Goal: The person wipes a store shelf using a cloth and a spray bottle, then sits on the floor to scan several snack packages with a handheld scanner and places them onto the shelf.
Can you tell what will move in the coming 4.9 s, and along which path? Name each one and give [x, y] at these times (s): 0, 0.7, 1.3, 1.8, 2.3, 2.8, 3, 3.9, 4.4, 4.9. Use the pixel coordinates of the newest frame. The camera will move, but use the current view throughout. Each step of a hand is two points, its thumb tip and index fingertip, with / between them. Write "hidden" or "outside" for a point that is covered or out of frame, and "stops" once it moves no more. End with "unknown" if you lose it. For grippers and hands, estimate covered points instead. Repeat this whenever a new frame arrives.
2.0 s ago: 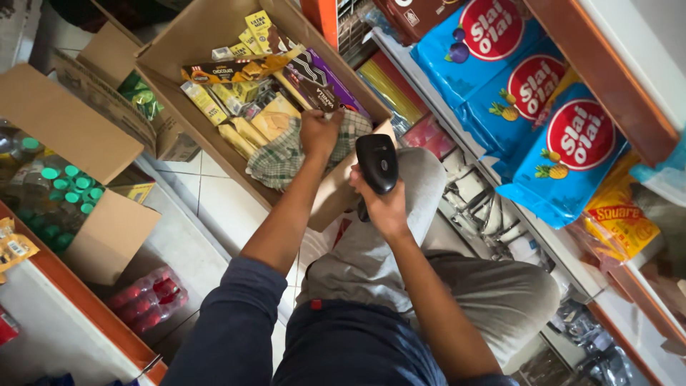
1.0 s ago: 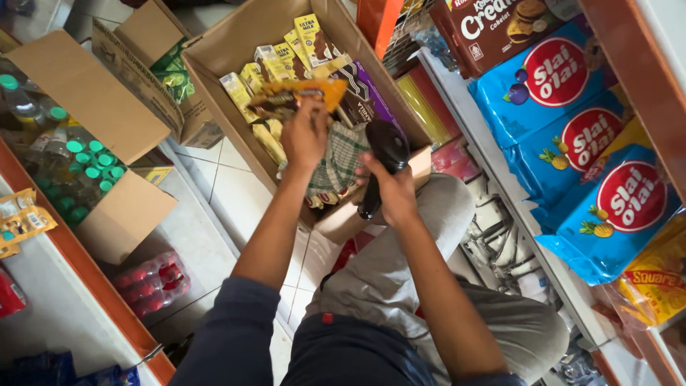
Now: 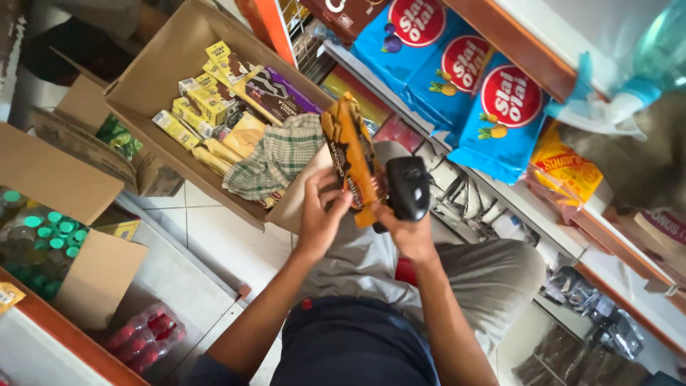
black handheld barcode scanner: [407, 189] [446, 216] [432, 227] [494, 222] outside outside hidden outside [682, 283] [420, 178]
orange chocolate wafer packet: [352, 159] [394, 190] [378, 157] [411, 182] [685, 287] outside hidden hidden hidden hidden
left hand: [347, 197]/[331, 177] [394, 197]/[399, 176] [383, 175]/[386, 159] [433, 201]/[421, 172] [629, 347]/outside outside unknown
right hand: [374, 208]/[385, 176] [419, 231]/[426, 224] [406, 242]/[409, 237] [462, 229]/[463, 212] outside outside unknown

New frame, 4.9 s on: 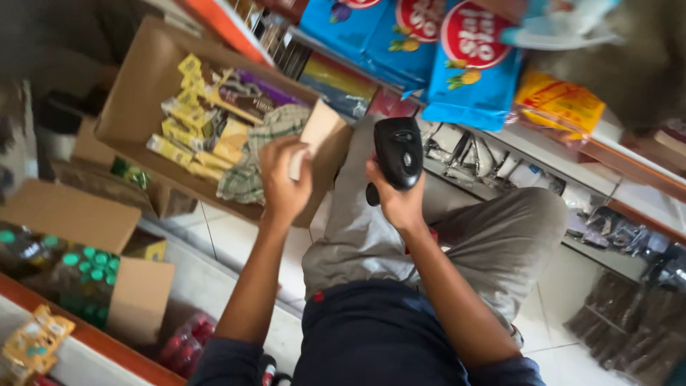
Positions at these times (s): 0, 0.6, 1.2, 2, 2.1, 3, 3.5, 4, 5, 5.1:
black handheld barcode scanner: [398, 153] [306, 145] [312, 137] [314, 136] [317, 137] [396, 151] [381, 124] [378, 128] [359, 179] [364, 171]
purple vanilla wafer box: [257, 94] [257, 94] [257, 94] [264, 99] [264, 97] [260, 117] [334, 167] [330, 168] [306, 139] [318, 149]
green checkered cloth: [257, 155] [248, 166] [237, 170] [236, 169] [236, 169] [337, 162] [340, 152] [341, 153] [322, 213] [327, 211]
left hand: [309, 154]/[307, 148] [278, 119]/[255, 120] [292, 125]/[288, 142] [292, 114]/[261, 116] [287, 115]/[255, 115] [260, 147]/[246, 114] [334, 179]/[325, 147] [331, 184]/[321, 152] [293, 167]/[303, 146] [291, 173]/[304, 153]
right hand: [369, 167]/[374, 160] [292, 164]/[300, 161] [296, 154]/[298, 145] [297, 154]/[298, 144] [299, 154]/[301, 144] [355, 173]/[372, 136] [349, 140]/[358, 136] [349, 143]/[361, 134] [335, 203]/[342, 171] [339, 199]/[342, 172]

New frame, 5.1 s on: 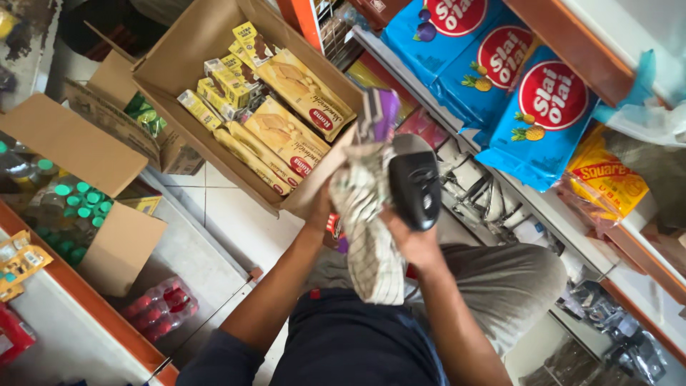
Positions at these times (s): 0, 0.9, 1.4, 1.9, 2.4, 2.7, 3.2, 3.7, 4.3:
black handheld barcode scanner: [414, 190] [430, 153] [388, 129] [344, 140] [392, 146] [419, 174] [392, 216] [453, 210] outside
purple vanilla wafer box: [367, 155] [345, 161] [266, 152] [273, 151] [312, 149] [325, 142] [341, 137] [378, 165] [666, 280]
green checkered cloth: [368, 223] [371, 176] [330, 153] [317, 153] [334, 144] stops
left hand: [338, 175]/[352, 156] [320, 165]/[360, 162] [232, 162]/[281, 136] [231, 155]/[287, 130] [281, 151]/[324, 134] [319, 151]/[340, 143] [348, 148]/[347, 131] [383, 176]/[377, 156] [625, 309]/outside
right hand: [380, 213]/[389, 186] [395, 170]/[404, 153] [358, 143]/[363, 146] [339, 161]/[336, 146] [367, 159]/[369, 145] [389, 187]/[394, 175] [362, 227]/[367, 223] [417, 214]/[420, 202] outside

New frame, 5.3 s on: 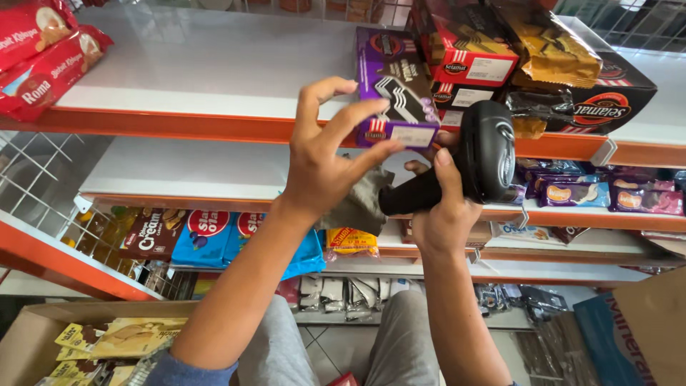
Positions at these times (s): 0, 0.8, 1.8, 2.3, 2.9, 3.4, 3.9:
black handheld barcode scanner: [482, 152] [409, 227] [250, 340] [277, 335] [277, 300] [281, 233] [299, 268]
purple vanilla wafer box: [394, 88] [381, 127] hidden hidden hidden hidden hidden
green checkered cloth: [145, 368] [145, 368] [188, 364] [235, 347] [293, 324] [298, 261] [295, 304]
teal spray bottle: [316, 183] [316, 183] [316, 183] [316, 183] [316, 183] [316, 183] [319, 200]
left hand: [398, 145]/[379, 104] [330, 200]/[320, 183] outside/[189, 385] [258, 352]/[244, 318] [303, 318]/[293, 298] [294, 256]/[289, 219] [308, 303]/[309, 256]
right hand: [441, 156]/[449, 134] [370, 233]/[380, 214] [236, 370]/[243, 363] [280, 359]/[279, 332] [330, 283]/[338, 263] [362, 219]/[364, 206] [358, 237]/[364, 238]

